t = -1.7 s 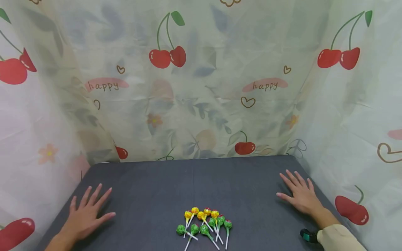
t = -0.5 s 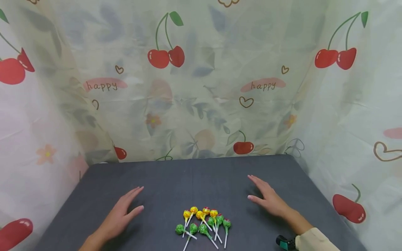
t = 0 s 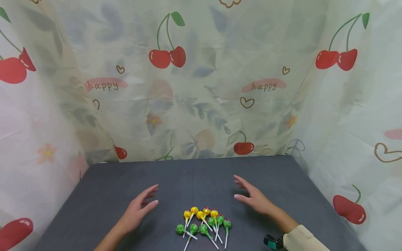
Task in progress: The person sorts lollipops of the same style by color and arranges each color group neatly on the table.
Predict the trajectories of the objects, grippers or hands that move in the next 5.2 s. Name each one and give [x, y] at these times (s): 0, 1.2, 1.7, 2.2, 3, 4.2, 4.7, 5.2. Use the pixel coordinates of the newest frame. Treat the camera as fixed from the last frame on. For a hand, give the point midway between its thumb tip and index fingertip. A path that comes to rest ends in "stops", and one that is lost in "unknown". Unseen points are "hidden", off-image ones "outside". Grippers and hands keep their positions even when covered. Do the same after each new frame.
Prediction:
yellow lollipop: [187, 216] [187, 216] [187, 216] [188, 215] [186, 213] [169, 191] [160, 188] [155, 187]
left hand: [160, 190] [186, 201] [189, 206] [190, 209] [188, 208] [171, 186] [164, 183] [157, 182]
right hand: [233, 183] [201, 194] [195, 202] [194, 208] stops

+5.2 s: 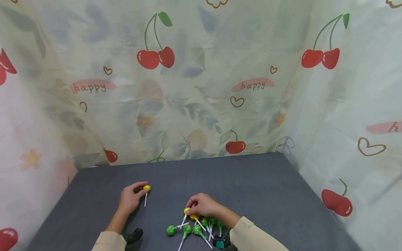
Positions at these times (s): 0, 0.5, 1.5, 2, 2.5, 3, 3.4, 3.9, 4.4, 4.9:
yellow lollipop: [187, 212] [187, 212] [187, 207] [189, 201] [192, 190] [185, 179] [178, 176] [167, 184] [164, 190] [161, 192]
right hand: [187, 209] [188, 209] [189, 204] [190, 198] [191, 187] [185, 175] [178, 173] [168, 180] [165, 186] [163, 188]

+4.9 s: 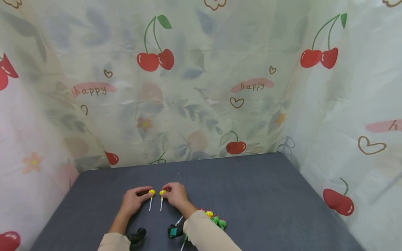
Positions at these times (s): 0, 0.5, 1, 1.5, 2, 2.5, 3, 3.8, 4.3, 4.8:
right hand: [164, 190] [162, 189] [162, 188] [162, 188] [165, 186] [167, 187] [178, 186] [195, 199] [194, 207] [193, 211]

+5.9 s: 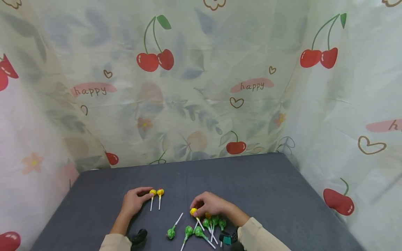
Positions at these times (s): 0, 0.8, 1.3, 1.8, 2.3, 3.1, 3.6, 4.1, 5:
yellow lollipop: [194, 213] [181, 187] [168, 179] [168, 186] [168, 189] stops
right hand: [193, 210] [180, 185] [169, 176] [169, 182] [169, 186] [168, 188] [168, 188] [169, 188] [175, 189]

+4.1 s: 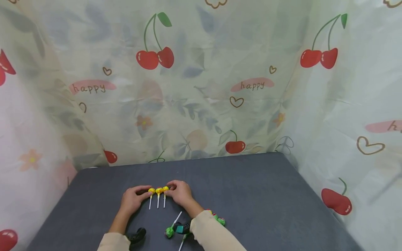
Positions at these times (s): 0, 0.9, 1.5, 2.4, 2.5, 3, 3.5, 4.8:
yellow lollipop: [199, 213] [199, 213] [199, 213] [199, 213] [199, 213] [198, 212] [198, 211] [190, 192]
right hand: [168, 186] [174, 188] [187, 191] [195, 205] [195, 206] [196, 210] [197, 210] [189, 190]

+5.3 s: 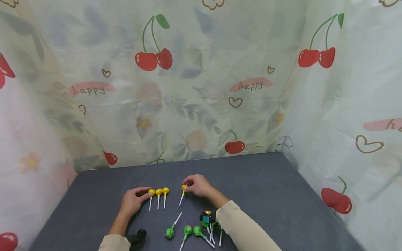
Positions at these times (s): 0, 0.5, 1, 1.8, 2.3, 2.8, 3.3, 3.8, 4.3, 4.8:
yellow lollipop: [184, 189] [178, 190] [174, 191] [173, 192] [171, 190] [171, 190] [172, 190] [173, 191] [173, 192] [173, 194]
right hand: [184, 186] [178, 187] [175, 187] [174, 187] [173, 186] [173, 185] [174, 186] stops

